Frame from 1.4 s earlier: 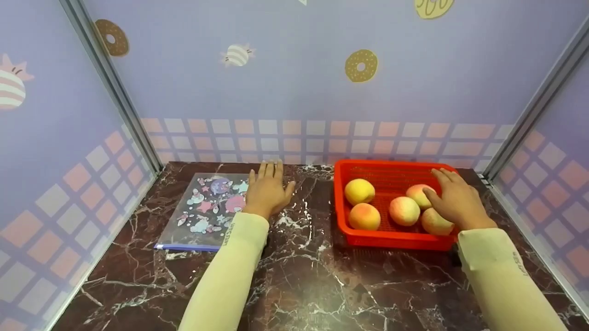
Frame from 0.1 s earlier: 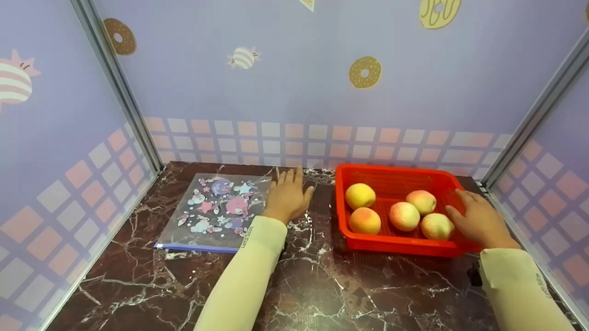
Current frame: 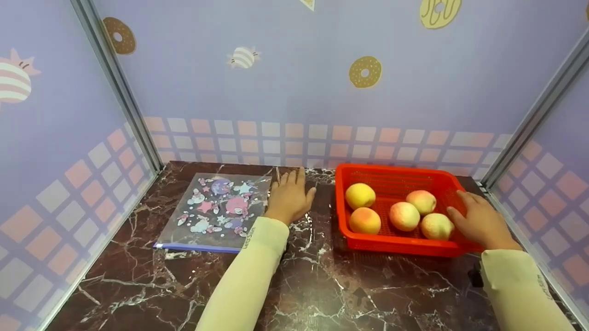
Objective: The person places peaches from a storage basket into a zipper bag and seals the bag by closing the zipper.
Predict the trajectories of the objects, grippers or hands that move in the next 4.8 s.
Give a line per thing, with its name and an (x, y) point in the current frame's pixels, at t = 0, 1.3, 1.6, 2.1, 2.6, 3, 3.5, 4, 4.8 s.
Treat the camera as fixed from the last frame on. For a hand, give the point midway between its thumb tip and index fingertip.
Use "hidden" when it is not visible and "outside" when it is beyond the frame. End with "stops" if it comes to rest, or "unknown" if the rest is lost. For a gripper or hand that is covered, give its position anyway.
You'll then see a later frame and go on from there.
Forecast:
red plastic basket: (405, 209) (405, 209) (405, 209) (405, 209) (405, 209) (404, 210) (402, 210) (399, 210) (388, 210)
left hand: (305, 173) (320, 185) (326, 189) (339, 195) (341, 202) (340, 203) (337, 203) (334, 204) (322, 203)
right hand: (447, 195) (458, 203) (460, 207) (463, 211) (465, 212) (468, 213) (468, 213) (464, 213) (452, 212)

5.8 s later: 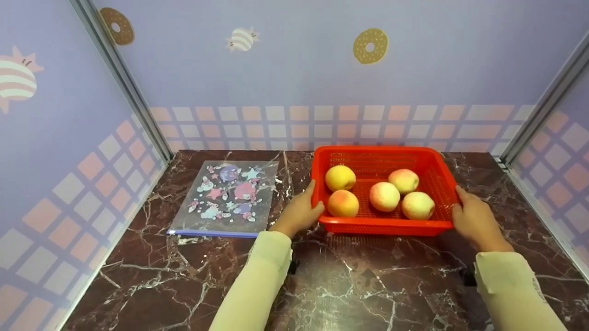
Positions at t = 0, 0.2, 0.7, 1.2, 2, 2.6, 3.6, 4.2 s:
red plastic basket: (383, 190) (381, 190) (376, 190) (374, 190) stops
left hand: (315, 185) (313, 186) (307, 186) (306, 186) (305, 187) (304, 186) (283, 190) (261, 190)
right hand: (452, 190) (451, 189) (444, 190) stops

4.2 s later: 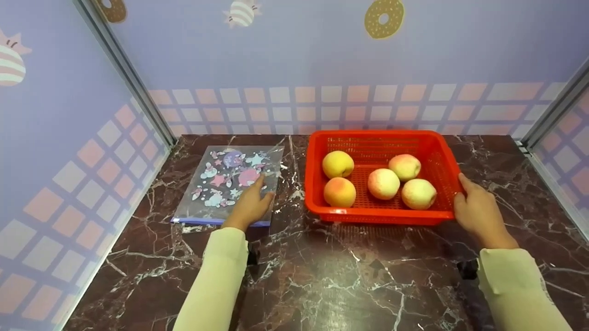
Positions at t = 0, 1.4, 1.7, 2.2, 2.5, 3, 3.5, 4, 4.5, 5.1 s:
left hand: (266, 178) (242, 183) (240, 185) (237, 185) (234, 186) (232, 192) stops

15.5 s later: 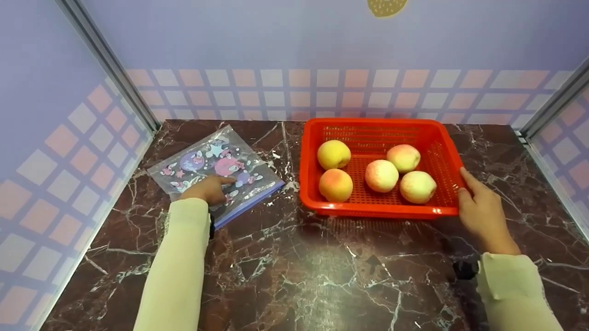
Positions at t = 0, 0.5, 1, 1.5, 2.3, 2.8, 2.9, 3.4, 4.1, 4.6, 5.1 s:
clear cartoon-print zipper bag: (214, 176) (213, 175) (213, 175) (212, 177) (211, 182) (211, 185) stops

